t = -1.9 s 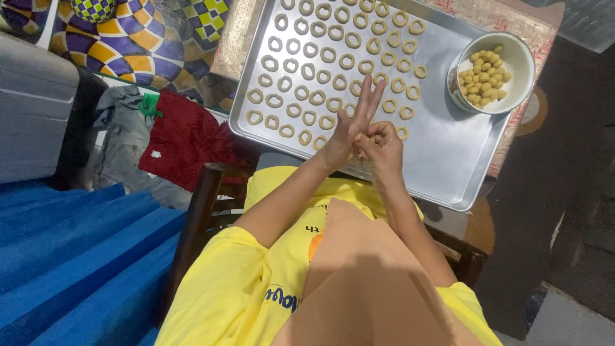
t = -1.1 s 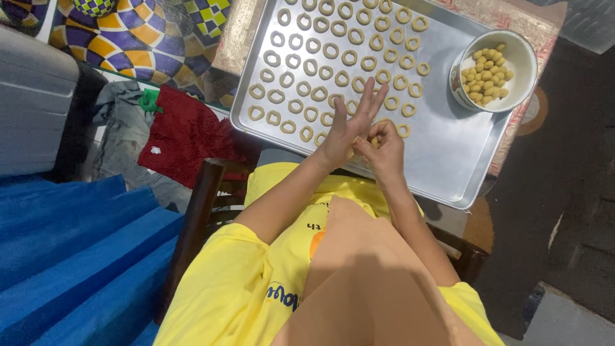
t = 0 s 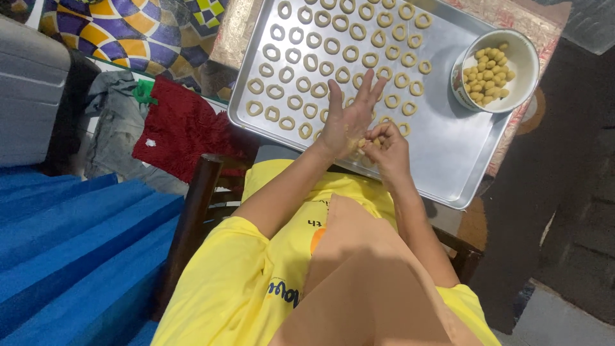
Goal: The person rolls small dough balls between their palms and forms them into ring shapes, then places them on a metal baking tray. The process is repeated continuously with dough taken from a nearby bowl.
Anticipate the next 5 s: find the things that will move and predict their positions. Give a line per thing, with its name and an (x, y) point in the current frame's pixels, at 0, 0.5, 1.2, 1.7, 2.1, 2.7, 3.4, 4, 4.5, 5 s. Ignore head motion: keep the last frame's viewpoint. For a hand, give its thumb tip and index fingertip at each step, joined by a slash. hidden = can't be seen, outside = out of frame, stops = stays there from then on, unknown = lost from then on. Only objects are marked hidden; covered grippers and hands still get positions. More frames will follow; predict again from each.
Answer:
yellow dough piece: (367, 144) (355, 146) (360, 137) (364, 142) (384, 133) (363, 140) (364, 137) hidden hidden hidden
left hand: (328, 81)/(373, 67) (330, 86)/(363, 75) (330, 91)/(373, 74) (334, 88)/(388, 81) (343, 93)/(392, 92) (356, 95)/(397, 95) (337, 89)/(394, 87) (335, 86)/(392, 81) (340, 82)/(396, 80) (356, 87)/(404, 93)
right hand: (362, 142)/(374, 136) (353, 146)/(366, 141) (364, 135)/(366, 135) (366, 138)/(359, 139) (384, 138)/(377, 124) (360, 144)/(362, 135) (377, 143)/(371, 129) (349, 178)/(366, 131) (346, 176)/(368, 132) (339, 183)/(356, 137)

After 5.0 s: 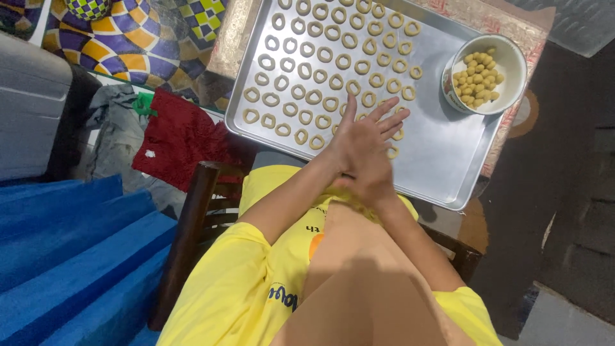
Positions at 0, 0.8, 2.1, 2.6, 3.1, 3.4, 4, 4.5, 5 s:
left hand: (348, 92)/(395, 96) (336, 88)/(389, 89) (335, 93)/(389, 94) (334, 92)/(385, 93) (335, 89)/(385, 90) (332, 91)/(382, 92) (337, 91)/(388, 93) (337, 92)/(388, 95) (338, 94)/(385, 97)
right hand: (334, 185)/(349, 140) (343, 185)/(357, 137) (345, 172)/(364, 127) (343, 170)/(362, 127) (333, 197)/(340, 144) (332, 196)/(339, 144) (329, 203)/(335, 148) (341, 186)/(352, 134) (339, 189)/(350, 137)

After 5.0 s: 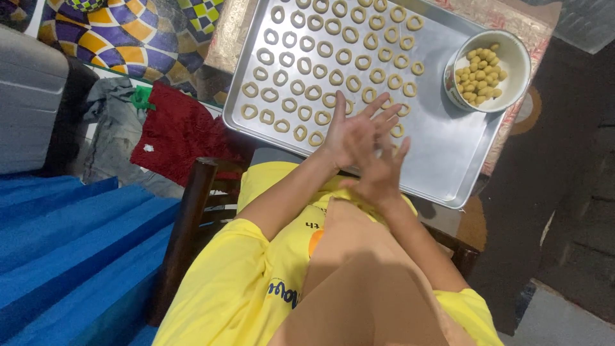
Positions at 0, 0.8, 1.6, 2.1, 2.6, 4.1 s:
yellow dough piece: (360, 140) (361, 142) (360, 140) (371, 135) (381, 124) (430, 44)
left hand: (338, 90)/(386, 94) (336, 92)/(386, 97) (337, 92)/(385, 93) (348, 93)/(394, 98) (391, 114)/(393, 113) (419, 37)/(416, 37)
right hand: (338, 188)/(349, 135) (335, 188)/(345, 137) (333, 191)/(341, 137) (364, 131)/(367, 128) (373, 127)/(376, 118) (441, 39)/(444, 42)

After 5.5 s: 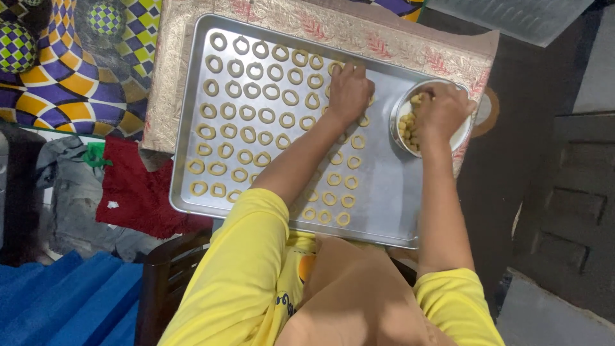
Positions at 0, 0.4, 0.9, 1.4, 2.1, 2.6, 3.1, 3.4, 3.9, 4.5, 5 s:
yellow dough piece: (417, 99) (430, 98) (341, 179) (323, 208) (310, 219) (318, 218) stops
left hand: (367, 86)/(367, 92) (353, 69)/(363, 55) (306, 143)/(347, 134) (283, 172)/(328, 151) (273, 171)/(324, 153) (277, 173)/(331, 157) (279, 176)/(331, 167) (280, 176)/(333, 169) (280, 173)/(329, 169) (278, 172)/(328, 167) (284, 170)/(332, 170)
right hand: (426, 96)/(425, 92) (434, 100)/(433, 90) (335, 207)/(342, 178) (308, 237)/(326, 194) (290, 277)/(298, 220) (296, 272)/(308, 214) (313, 255)/(328, 198) (304, 260)/(321, 204) (299, 260)/(311, 211) (297, 258)/(314, 208) (293, 286)/(299, 225)

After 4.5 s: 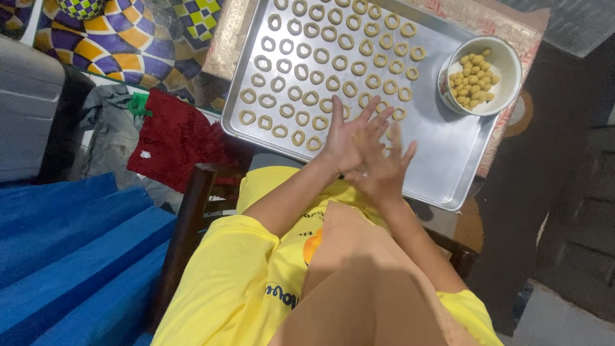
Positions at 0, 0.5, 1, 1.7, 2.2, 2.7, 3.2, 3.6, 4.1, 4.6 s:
yellow dough piece: (359, 140) (361, 143) (360, 143) (359, 141) (380, 133) (374, 127) (398, 89) (424, 46) hidden hidden
left hand: (331, 95)/(379, 95) (336, 95)/(383, 96) (336, 96)/(384, 98) (334, 98)/(383, 101) (372, 106)/(397, 109) (387, 114)/(389, 109) (392, 87)/(395, 78) (422, 33)/(422, 28) (426, 29)/(425, 29) (427, 27)/(426, 27)
right hand: (339, 178)/(360, 133) (331, 203)/(344, 146) (339, 193)/(350, 139) (345, 173)/(358, 131) (382, 128)/(386, 128) (373, 133)/(380, 125) (401, 96)/(404, 90) (432, 43)/(433, 41) (429, 39)/(431, 41) (432, 36)/(436, 36)

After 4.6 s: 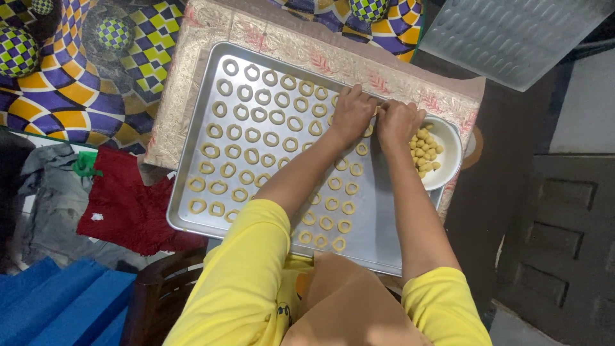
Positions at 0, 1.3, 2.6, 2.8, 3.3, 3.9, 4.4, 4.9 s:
yellow dough piece: hidden hidden hidden hidden hidden (425, 180) (413, 184) (408, 198)
left hand: (373, 105)/(372, 105) (258, 184)/(263, 180) (260, 197)/(261, 193) (283, 219)/(281, 211) (296, 254)/(298, 248) (331, 227)/(338, 217) (329, 225)/(338, 214) (335, 220)/(335, 202)
right hand: (379, 110)/(383, 110) (375, 102)/(375, 110) (445, 160)/(447, 157) (434, 169)/(435, 167) (424, 158)/(429, 158) (426, 185)/(426, 178) (413, 185)/(415, 179) (406, 200)/(410, 194)

